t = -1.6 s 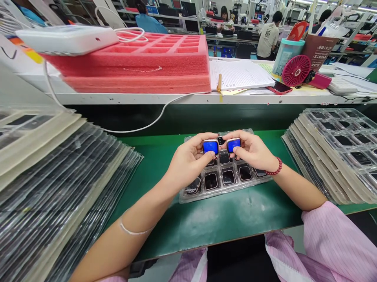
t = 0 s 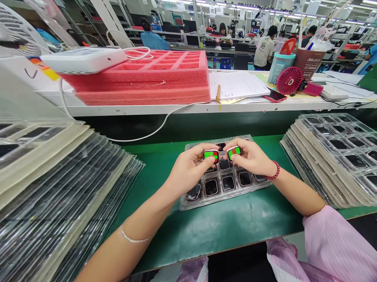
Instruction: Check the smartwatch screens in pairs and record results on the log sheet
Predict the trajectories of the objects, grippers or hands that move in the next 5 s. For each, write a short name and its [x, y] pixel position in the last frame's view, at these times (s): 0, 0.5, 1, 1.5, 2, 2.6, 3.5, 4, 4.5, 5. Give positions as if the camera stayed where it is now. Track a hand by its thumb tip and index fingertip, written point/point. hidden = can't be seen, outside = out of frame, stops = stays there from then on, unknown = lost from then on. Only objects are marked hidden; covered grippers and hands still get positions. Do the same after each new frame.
square smartwatch body: [211, 157] [210, 158] [210, 155] [210, 153] [209, 153] [209, 152] [208, 143] [206, 141] [213, 152] [214, 154]
square smartwatch body: [234, 153] [234, 156] [232, 151] [231, 152] [231, 152] [231, 151] [234, 139] [236, 137] [234, 148] [235, 149]
left hand: [220, 157]/[220, 150] [220, 158]/[219, 155] [217, 162]/[218, 150] [216, 163]/[217, 147] [218, 159]/[217, 147] [216, 161]/[216, 147] [212, 146]/[215, 138] [206, 140]/[215, 142] [220, 157]/[219, 143] [219, 158]/[220, 147]
right hand: [231, 159]/[224, 152] [228, 155]/[224, 156] [232, 160]/[222, 149] [234, 157]/[221, 148] [232, 160]/[220, 149] [234, 158]/[220, 148] [236, 143]/[227, 133] [238, 133]/[225, 141] [229, 158]/[224, 146] [231, 157]/[225, 148]

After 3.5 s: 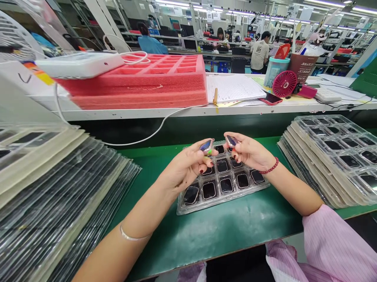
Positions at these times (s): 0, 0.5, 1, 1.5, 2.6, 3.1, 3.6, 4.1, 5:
square smartwatch body: [206, 146] [204, 144] [211, 154] [211, 157] [210, 156] [210, 166] [207, 269] [204, 156] [204, 155]
square smartwatch body: [232, 141] [234, 139] [231, 150] [232, 152] [231, 152] [233, 148] [224, 154] [249, 225] [229, 151]
left hand: [209, 149]/[213, 141] [203, 142]/[213, 144] [217, 160]/[217, 146] [216, 161]/[218, 149] [215, 159]/[217, 148] [209, 178]/[223, 156] unknown
right hand: [233, 145]/[224, 136] [235, 136]/[223, 143] [227, 160]/[222, 149] [229, 159]/[223, 150] [229, 159]/[222, 152] [230, 156]/[224, 144] [229, 146]/[217, 145] [271, 241]/[228, 212] [227, 158]/[219, 146]

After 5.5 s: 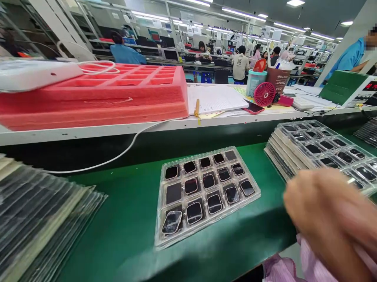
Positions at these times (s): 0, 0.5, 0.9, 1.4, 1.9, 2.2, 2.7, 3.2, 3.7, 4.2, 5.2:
square smartwatch body: [171, 191] [154, 211] [191, 180] [191, 177] [193, 172] [195, 174] [196, 175] [198, 172] [192, 172] [175, 188] hidden
square smartwatch body: [229, 168] [251, 170] [214, 169] [212, 170] [213, 164] [211, 169] [210, 170] [209, 168] [213, 167] [228, 157] hidden
square smartwatch body: [191, 186] [191, 186] [191, 186] [191, 186] [191, 186] [191, 186] [191, 186] [191, 186] [191, 186] [191, 186] [196, 174]
square smartwatch body: [209, 181] [209, 181] [209, 181] [209, 181] [209, 181] [209, 181] [209, 181] [209, 181] [209, 181] [209, 181] [216, 165]

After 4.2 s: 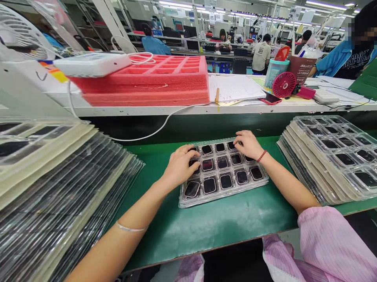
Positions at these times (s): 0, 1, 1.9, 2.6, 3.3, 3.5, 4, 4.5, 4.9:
square smartwatch body: [207, 164] [213, 152] [211, 152] [209, 155] stops
square smartwatch body: [222, 162] [230, 147] [229, 150] [228, 153] [228, 153] [228, 150] [229, 152] stops
left hand: [200, 162]/[200, 158] [211, 150]/[217, 142] [217, 152]/[217, 147] [217, 154]/[217, 150] stops
right hand: [235, 146]/[233, 146] [233, 147]/[224, 140] [227, 152]/[221, 146] [223, 154]/[219, 151] [224, 151]/[220, 152] [226, 155]/[220, 146] [225, 154]/[220, 150] stops

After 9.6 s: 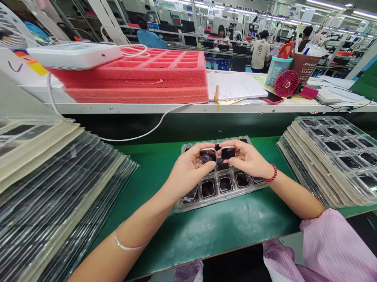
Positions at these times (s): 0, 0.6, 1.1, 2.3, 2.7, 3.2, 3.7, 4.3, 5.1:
square smartwatch body: [228, 153] [228, 153] [228, 153] [236, 154] [235, 154] [231, 156] [230, 156] [232, 155] [228, 154]
left hand: [218, 162]/[216, 148] [214, 164]/[215, 147] [218, 162]/[217, 150] [215, 152]/[217, 152] [218, 160]/[217, 146] stops
right hand: [228, 162]/[218, 149] [230, 163]/[218, 149] [228, 160]/[219, 149] [227, 156]/[225, 156] [229, 159]/[225, 154] [229, 161]/[223, 154] [229, 163]/[222, 154] [230, 161]/[222, 154] [231, 163]/[218, 150]

